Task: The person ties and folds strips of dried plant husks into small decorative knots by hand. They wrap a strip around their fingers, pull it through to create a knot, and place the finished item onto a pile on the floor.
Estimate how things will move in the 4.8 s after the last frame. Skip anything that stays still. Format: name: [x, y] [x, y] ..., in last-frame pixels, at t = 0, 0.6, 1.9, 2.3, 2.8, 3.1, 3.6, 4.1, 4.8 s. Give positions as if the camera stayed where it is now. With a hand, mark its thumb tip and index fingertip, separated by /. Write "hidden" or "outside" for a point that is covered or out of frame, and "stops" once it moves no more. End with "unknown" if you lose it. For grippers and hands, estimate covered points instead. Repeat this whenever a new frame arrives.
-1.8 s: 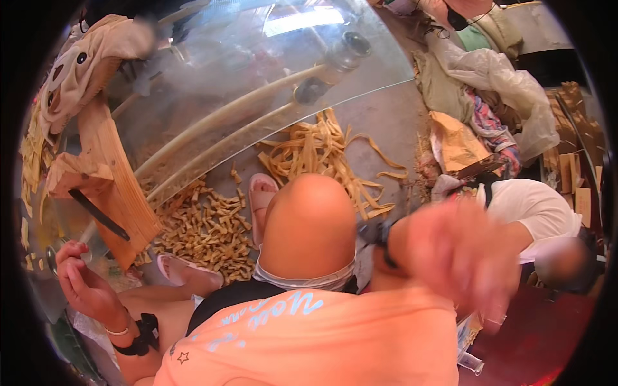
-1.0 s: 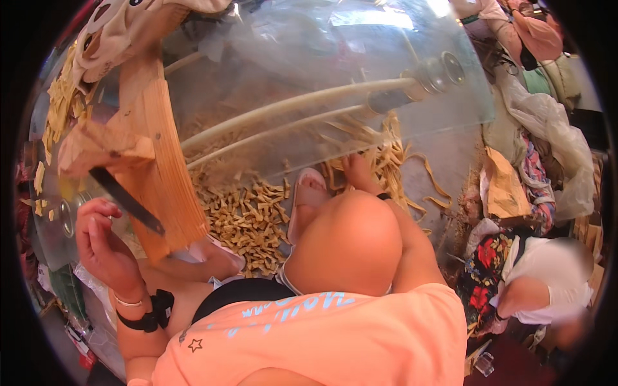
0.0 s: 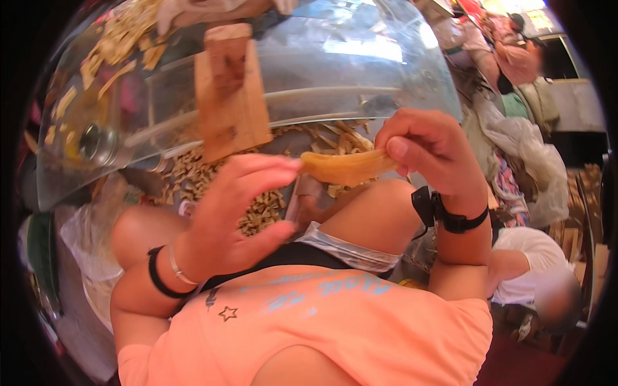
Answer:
long tan husk strip: [348, 166] [324, 174] [334, 174] [298, 213] [323, 157] [309, 171] [319, 180] [303, 170] [289, 171]
left hand: [287, 213]/[289, 186] [221, 209]/[227, 211] [277, 230]/[266, 224] [311, 196]/[288, 178] [287, 209]/[288, 191] [282, 198]/[282, 166] [278, 198]/[271, 168] [263, 203]/[252, 163] [248, 209]/[247, 195]
right hand: [394, 141]/[384, 150] [438, 131]/[451, 147] [367, 134]/[355, 169] [292, 247]/[312, 256] [299, 178]/[290, 187] [296, 203]/[285, 192] [281, 193]/[281, 170] [292, 172]/[271, 153] [347, 105]/[352, 143]

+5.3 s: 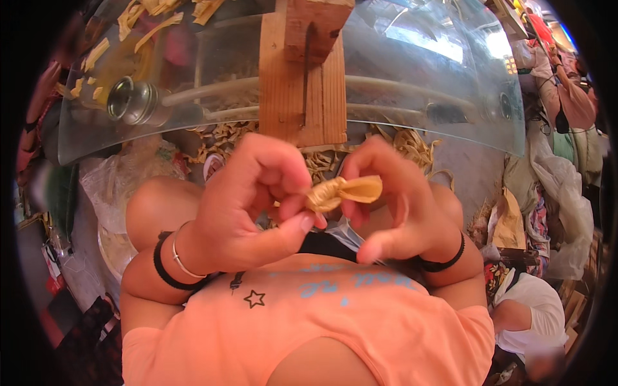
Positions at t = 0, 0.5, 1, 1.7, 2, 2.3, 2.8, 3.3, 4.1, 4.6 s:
long tan husk strip: [343, 191] [323, 100] [367, 169] [352, 192] [329, 228] [340, 215] [360, 183] [371, 200] stops
left hand: [306, 219]/[300, 169] [280, 112]/[273, 98] [245, 191]/[254, 163] [321, 234]/[316, 183] [351, 239]/[349, 213] [318, 220]/[310, 215] [301, 210]/[299, 185] [312, 218]/[315, 173] [308, 225]/[306, 182] [304, 218]/[322, 194]
right hand: [334, 247]/[337, 203] [344, 96]/[345, 88] [350, 174]/[367, 140] [366, 203]/[359, 210] [313, 282]/[331, 268] [329, 241]/[357, 258] [335, 198]/[319, 202] [328, 203]/[334, 180] [351, 189]/[342, 160] [326, 191]/[340, 197]

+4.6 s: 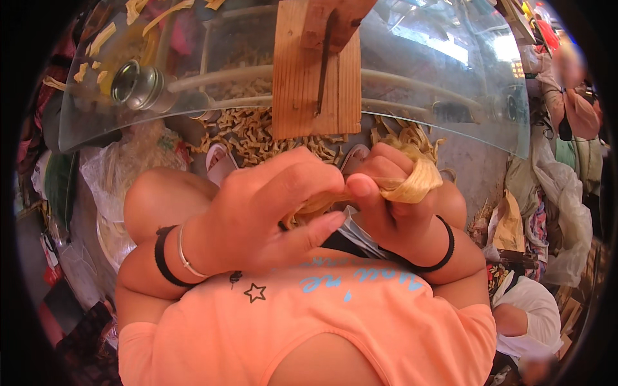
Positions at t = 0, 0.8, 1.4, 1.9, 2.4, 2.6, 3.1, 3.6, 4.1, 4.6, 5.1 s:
long tan husk strip: [386, 188] [317, 174] [330, 184] [336, 111] [418, 103] [286, 187] [388, 232] [337, 219] [379, 179] [386, 198] [378, 182]
left hand: [314, 207]/[337, 182] [301, 208]/[282, 160] [287, 211]/[280, 162] [291, 118]/[283, 105] [252, 120]/[241, 111] [214, 224]/[189, 195] [333, 256]/[355, 215] [336, 193]/[331, 150] [323, 205]/[326, 189] [322, 211]/[336, 173] [303, 215]/[299, 180]
right hand: [339, 179]/[352, 187] [334, 209]/[339, 172] [357, 176]/[359, 202] [354, 111]/[359, 101] [421, 110]/[427, 100] [342, 189]/[357, 163] [483, 168]/[451, 204] [335, 258]/[359, 267] [356, 191]/[345, 176] [349, 183]/[365, 174] [387, 170]/[385, 195]

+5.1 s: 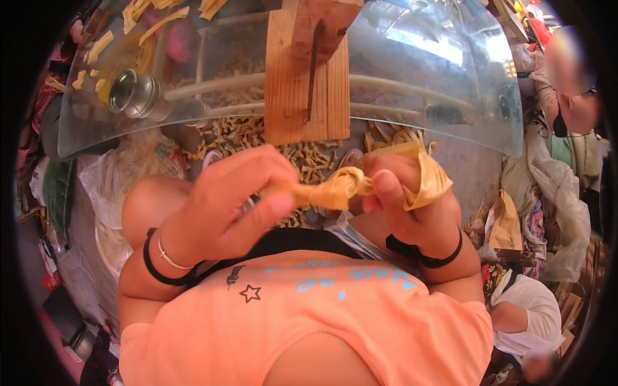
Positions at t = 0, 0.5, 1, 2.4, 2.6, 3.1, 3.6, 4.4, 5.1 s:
long tan husk strip: [367, 185] [369, 193] [306, 207] [224, 183] [323, 196] [309, 235] [352, 167] [377, 181] [373, 185]
left hand: [296, 218]/[291, 185] [301, 208]/[323, 189] [268, 203]/[254, 159] [182, 186]/[204, 154] [274, 228]/[292, 169] [311, 228]/[288, 216] [319, 202]/[294, 203] [309, 197]/[308, 147] [315, 207]/[314, 155]
right hand: [374, 173]/[375, 198] [346, 188]/[356, 218] [333, 187]/[360, 223] [323, 177]/[331, 114] [280, 229]/[278, 183] [332, 244]/[358, 231] [334, 184]/[326, 202] [335, 177]/[343, 159] [333, 177]/[329, 148]

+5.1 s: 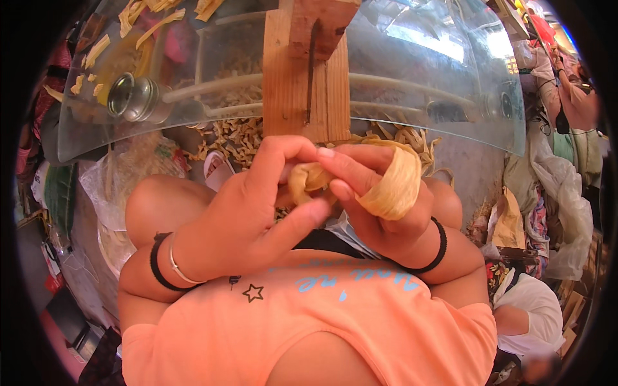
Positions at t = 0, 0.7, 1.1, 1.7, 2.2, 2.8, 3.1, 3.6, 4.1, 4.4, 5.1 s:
long tan husk strip: [372, 188] [359, 184] [319, 210] [303, 233] [308, 165] [333, 82] [411, 112] [339, 164] [295, 268] [386, 167] [384, 187]
left hand: [314, 211]/[311, 158] [316, 223]/[298, 161] [308, 211]/[329, 191] [304, 247]/[317, 227] [296, 226]/[285, 140] [281, 94]/[275, 84] [249, 130]/[256, 123] [315, 224]/[331, 149] [353, 230]/[367, 193] [328, 202]/[324, 184] [314, 197]/[321, 157]
right hand: [331, 180]/[326, 152] [371, 171]/[372, 173] [319, 227]/[331, 212] [331, 236]/[351, 239] [314, 252]/[316, 206] [340, 79]/[349, 65] [360, 123]/[374, 95] [317, 215]/[295, 203] [316, 255]/[303, 248] [342, 186]/[334, 190] [350, 179]/[352, 157]

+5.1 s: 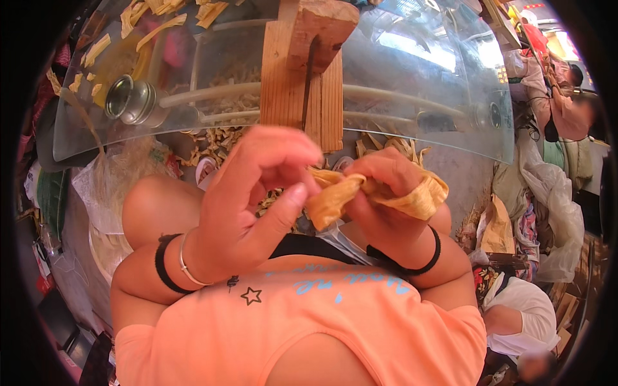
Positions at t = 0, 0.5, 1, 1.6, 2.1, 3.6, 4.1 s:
long tan husk strip: [377, 195] [359, 191] [371, 194] [306, 216] [312, 197] [396, 188] [340, 187]
left hand: [311, 204]/[319, 166] [307, 214]/[305, 174] [319, 228]/[330, 185] [283, 229]/[261, 158] [282, 198]/[289, 143] [333, 253]/[342, 175] [331, 213]/[318, 177]
right hand: [344, 187]/[347, 167] [340, 188]/[328, 156] [394, 195]/[358, 224] [354, 180]/[337, 212] [325, 207]/[336, 195] [404, 178]/[361, 172] [328, 205]/[320, 226]

